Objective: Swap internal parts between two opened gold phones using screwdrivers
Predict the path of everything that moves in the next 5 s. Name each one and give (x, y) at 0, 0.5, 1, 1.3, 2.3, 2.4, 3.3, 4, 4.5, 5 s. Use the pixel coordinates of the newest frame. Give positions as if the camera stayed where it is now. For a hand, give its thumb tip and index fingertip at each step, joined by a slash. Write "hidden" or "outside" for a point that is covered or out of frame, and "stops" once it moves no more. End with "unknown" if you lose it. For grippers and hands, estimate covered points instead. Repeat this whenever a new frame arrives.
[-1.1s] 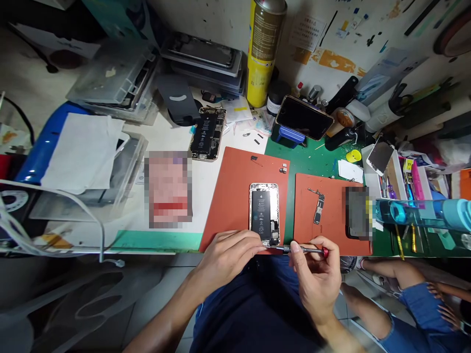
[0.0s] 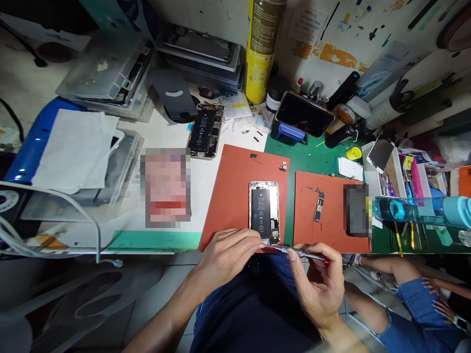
silver precision screwdriver with red cap: (300, 253) (318, 255) (308, 261) (305, 259) (295, 254) (293, 252) (289, 250) (298, 249) (362, 244) (363, 238)
left hand: (258, 244)/(262, 246) (267, 254)/(269, 243) (258, 250)/(273, 247) (256, 251)/(273, 247) (259, 249)/(272, 246) (259, 249)/(273, 246) (259, 248)/(272, 246) (260, 247)/(278, 242) (252, 246)/(278, 238) (252, 245)/(279, 237)
right hand: (291, 257)/(305, 251) (309, 257)/(329, 252) (301, 265)/(312, 259) (298, 262)/(307, 255) (289, 255)/(290, 251) (291, 256)/(288, 252) (289, 256)/(284, 251) (299, 256)/(294, 255) (356, 242)/(369, 245) (359, 235)/(367, 239)

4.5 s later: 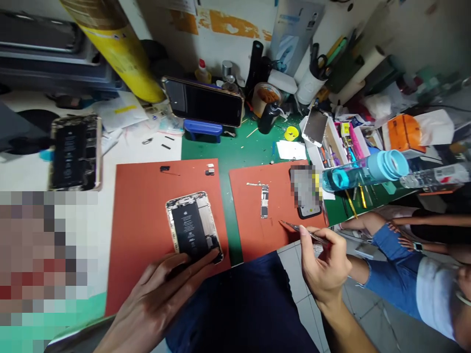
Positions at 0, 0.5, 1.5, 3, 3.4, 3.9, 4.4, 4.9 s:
silver precision screwdriver with red cap: (307, 232) (308, 225) (246, 262) (248, 284) (229, 281) (227, 278) (212, 283) (203, 284)
left hand: (189, 280)/(215, 261) (189, 278)/(214, 260) (202, 275)/(217, 254) (225, 300)/(231, 277) (236, 305)/(239, 278) (236, 305)/(239, 277) (221, 320)/(234, 296) (203, 330)/(216, 312)
right hand: (303, 231)/(313, 232) (304, 222)/(312, 224) (242, 260)/(259, 256) (245, 285)/(244, 290) (229, 282)/(217, 285) (231, 281)/(217, 284) (214, 283)/(201, 293) (211, 283)/(192, 288)

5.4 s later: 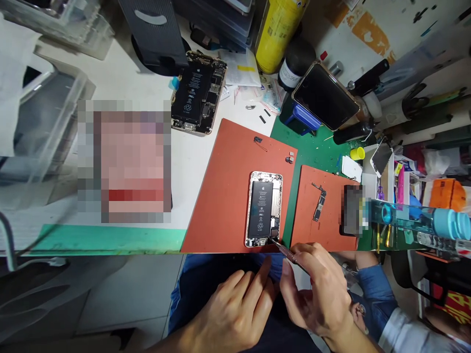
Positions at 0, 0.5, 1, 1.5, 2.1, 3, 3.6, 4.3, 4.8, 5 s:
silver precision screwdriver with red cap: (290, 256) (286, 251) (326, 251) (317, 245) (291, 225) (291, 226) (293, 229) (331, 246) (373, 246) (364, 240)
left hand: (257, 295)/(270, 285) (261, 293)/(269, 278) (262, 249)/(270, 234) (258, 246)/(271, 232) (257, 247)/(270, 233) (255, 246)/(270, 231) (252, 246)/(267, 234) (252, 247)/(269, 236) (247, 245)/(279, 238) (247, 244)/(277, 235)
right hand: (290, 260)/(287, 257) (289, 260)/(284, 257) (324, 254)/(340, 250) (321, 239)/(325, 221) (276, 220)/(282, 234) (279, 224)/(283, 233) (280, 229)/(285, 238) (323, 239)/(315, 244) (376, 242)/(389, 245) (362, 237)/(371, 237)

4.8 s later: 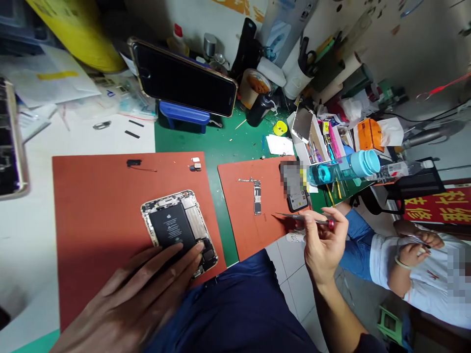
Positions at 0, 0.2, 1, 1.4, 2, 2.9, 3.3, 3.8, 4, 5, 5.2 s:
silver precision screwdriver with red cap: (309, 219) (303, 215) (238, 261) (234, 262) (232, 278) (236, 280) (236, 281) (234, 281) (248, 272) (224, 270) (221, 270)
left hand: (172, 293)/(208, 266) (174, 291)/(205, 263) (194, 283)/(203, 262) (187, 281)/(202, 262) (190, 281)/(203, 259) (187, 281)/(204, 260) (187, 281)/(203, 260) (188, 281)/(202, 260) (189, 280)/(203, 259) (184, 281)/(204, 263) (185, 283)/(205, 263)
right hand: (309, 215)/(322, 211) (300, 214)/(308, 210) (237, 258)/(246, 249) (234, 259)/(244, 250) (229, 277)/(240, 269) (229, 280)/(241, 270) (229, 281)/(241, 274) (226, 284)/(236, 274) (240, 274)/(253, 261) (224, 273)/(214, 261) (222, 274)/(211, 265)

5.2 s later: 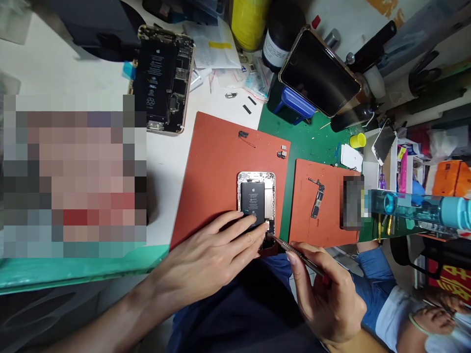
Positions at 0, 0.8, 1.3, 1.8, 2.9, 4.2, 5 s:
silver precision screwdriver with red cap: (300, 256) (288, 253) (286, 251) (287, 252) (391, 261) (343, 244) (301, 262)
left hand: (250, 249)/(268, 240) (249, 252)/(263, 239) (250, 252)/(261, 242) (251, 253)/(262, 242) (240, 245)/(265, 240) (260, 254)/(273, 239) (255, 249)/(265, 239)
right hand: (290, 258)/(302, 248) (283, 253)/(285, 246) (287, 254)/(283, 258) (284, 252)/(282, 255) (374, 253)/(405, 258) (346, 246)/(352, 242) (302, 265)/(309, 260)

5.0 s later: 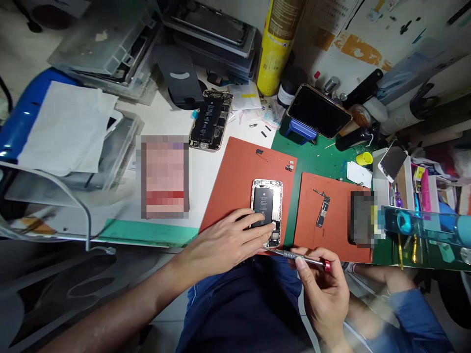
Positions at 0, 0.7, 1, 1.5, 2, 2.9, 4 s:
silver precision screwdriver with red cap: (300, 258) (302, 269) (301, 269) (298, 266) (298, 266) (315, 271) (327, 249)
right hand: (300, 260)/(308, 258) (296, 273)/(306, 267) (295, 272)/(304, 266) (293, 271)/(301, 265) (293, 271)/(302, 263) (308, 272)/(318, 267) (325, 250)/(338, 252)

